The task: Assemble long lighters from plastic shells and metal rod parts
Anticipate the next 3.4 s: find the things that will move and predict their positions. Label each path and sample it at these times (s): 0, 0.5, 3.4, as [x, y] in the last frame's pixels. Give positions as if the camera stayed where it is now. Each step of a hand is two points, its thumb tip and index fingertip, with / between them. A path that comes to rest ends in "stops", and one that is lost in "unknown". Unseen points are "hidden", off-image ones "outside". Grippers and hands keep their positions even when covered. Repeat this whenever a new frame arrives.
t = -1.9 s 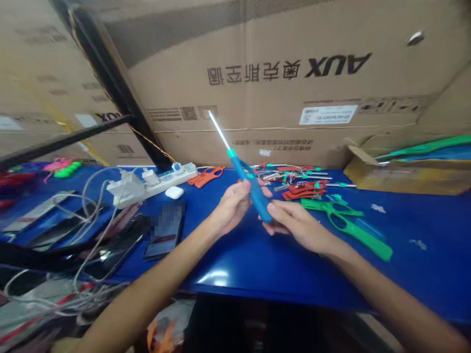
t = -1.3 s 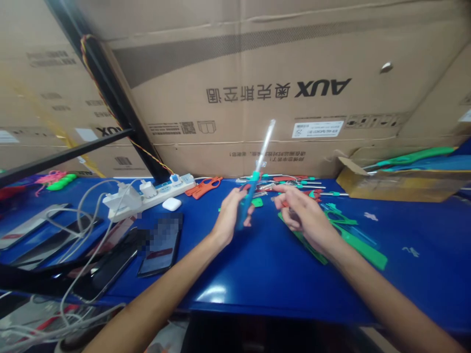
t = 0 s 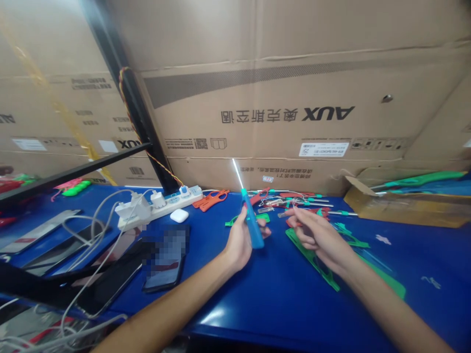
left hand: [249, 206]/[256, 215] [244, 211]/[250, 222] [261, 225]/[265, 224]

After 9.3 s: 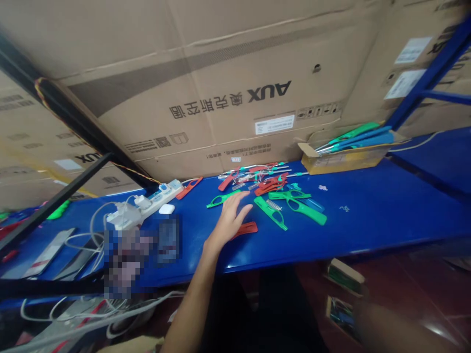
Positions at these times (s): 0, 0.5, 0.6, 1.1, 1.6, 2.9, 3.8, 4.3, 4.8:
metal rod with teal collar: hidden hidden hidden [263, 163] [202, 244] [206, 241] [205, 246] stops
small dark igniter with wire: hidden hidden hidden [314, 243] [258, 247] [249, 245] [252, 247] [252, 241] [250, 242]
left hand: [251, 207]/[252, 194] [280, 170]/[279, 169] [286, 171]/[282, 164] [267, 170]/[269, 168] [197, 244]/[200, 241] [209, 243]/[205, 236] [211, 247]/[207, 239] stops

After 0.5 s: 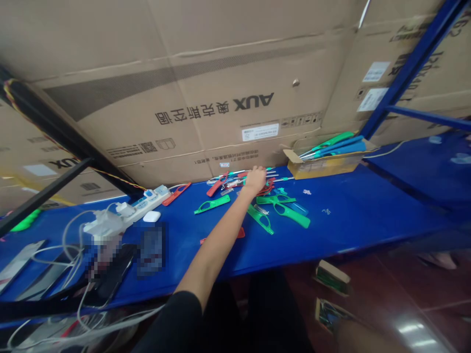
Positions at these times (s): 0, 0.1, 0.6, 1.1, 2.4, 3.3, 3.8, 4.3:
metal rod with teal collar: hidden hidden [248, 169] [187, 252] [191, 249] [190, 254] stops
small dark igniter with wire: hidden hidden [294, 247] [244, 253] [235, 252] [238, 253] [238, 247] [236, 248]
left hand: [268, 176]/[266, 174] [272, 176]/[269, 170] [252, 176]/[253, 174] [181, 253]/[185, 250] [194, 251]/[191, 244] [196, 256]/[193, 247] stops

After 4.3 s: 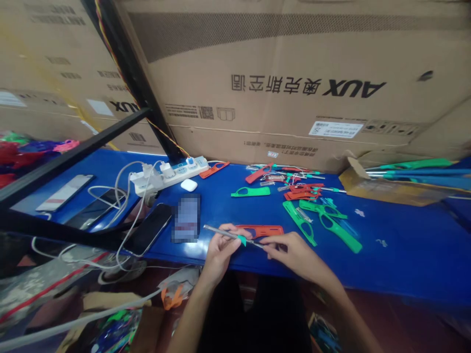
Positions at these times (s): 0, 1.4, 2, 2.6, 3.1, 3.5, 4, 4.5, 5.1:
metal rod with teal collar: [232, 235] [229, 238] [221, 237] [233, 231] [237, 193] [255, 175] [254, 182] stops
small dark igniter with wire: [280, 247] [285, 246] [282, 246] [278, 246] [282, 203] [284, 202] [287, 200] stops
left hand: [240, 239]/[235, 230] [238, 242]/[234, 242] [233, 238]/[225, 238] [248, 232]/[240, 229] [240, 185]/[242, 187] [258, 170]/[252, 169] [262, 180]/[254, 180] [261, 180]/[254, 181] [260, 179]/[251, 184]
right hand: [264, 247]/[258, 248] [262, 240]/[257, 236] [270, 247]/[253, 242] [258, 239]/[253, 233] [268, 199]/[264, 199] [284, 187]/[277, 185] [284, 195]/[276, 192] [279, 196]/[275, 194] [273, 197]/[273, 192]

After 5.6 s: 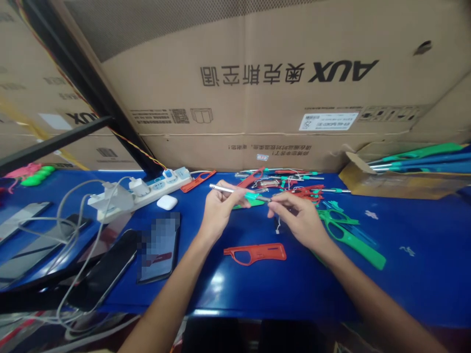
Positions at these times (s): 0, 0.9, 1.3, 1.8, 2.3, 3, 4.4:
metal rod with teal collar: [238, 192] [255, 204] [242, 200] [228, 196] [229, 201] [221, 252] [210, 261]
small dark igniter with wire: [288, 209] [285, 222] [282, 219] [278, 216] hidden hidden hidden
left hand: [247, 188]/[239, 194] [260, 214]/[268, 196] [240, 204]/[256, 193] [231, 202]/[240, 193] [233, 205]/[242, 198] [231, 259]/[235, 247] [229, 260]/[232, 257]
right hand: [270, 204]/[269, 208] [268, 206]/[273, 219] [275, 193]/[267, 194] [260, 214]/[260, 209] [267, 209]/[262, 208] [273, 265]/[265, 257] [269, 266]/[258, 265]

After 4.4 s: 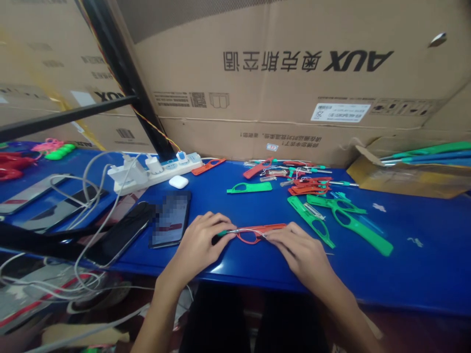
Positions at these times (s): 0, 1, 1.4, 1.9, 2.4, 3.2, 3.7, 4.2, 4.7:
red plastic lighter shell: [258, 233] [265, 235] [265, 236] [266, 235] [266, 238] [268, 235] stops
right hand: [275, 241]/[265, 240] [281, 245]/[267, 239] [279, 245]/[265, 241] [283, 246]/[268, 241] [279, 240]/[271, 236] [280, 241]/[272, 236] [283, 243]/[271, 233] stops

